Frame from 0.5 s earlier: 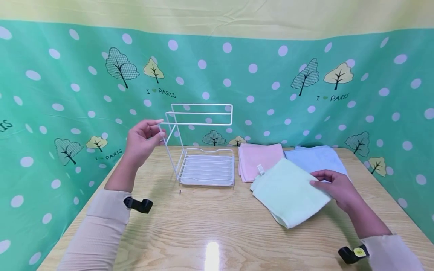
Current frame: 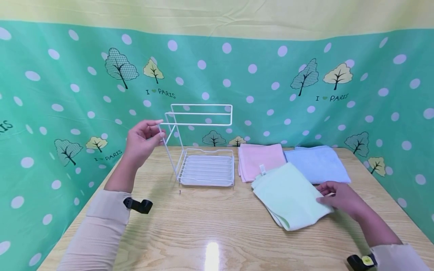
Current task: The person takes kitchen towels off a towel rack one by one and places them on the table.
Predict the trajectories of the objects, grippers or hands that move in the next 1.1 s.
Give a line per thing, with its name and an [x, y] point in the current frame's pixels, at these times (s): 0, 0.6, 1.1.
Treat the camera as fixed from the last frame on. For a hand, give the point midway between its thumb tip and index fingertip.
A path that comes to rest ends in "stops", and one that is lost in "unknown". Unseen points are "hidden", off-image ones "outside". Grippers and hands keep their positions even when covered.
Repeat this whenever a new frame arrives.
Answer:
light green towel: [291, 196] [282, 203] [282, 203]
right hand: [316, 198] [308, 215] [309, 213]

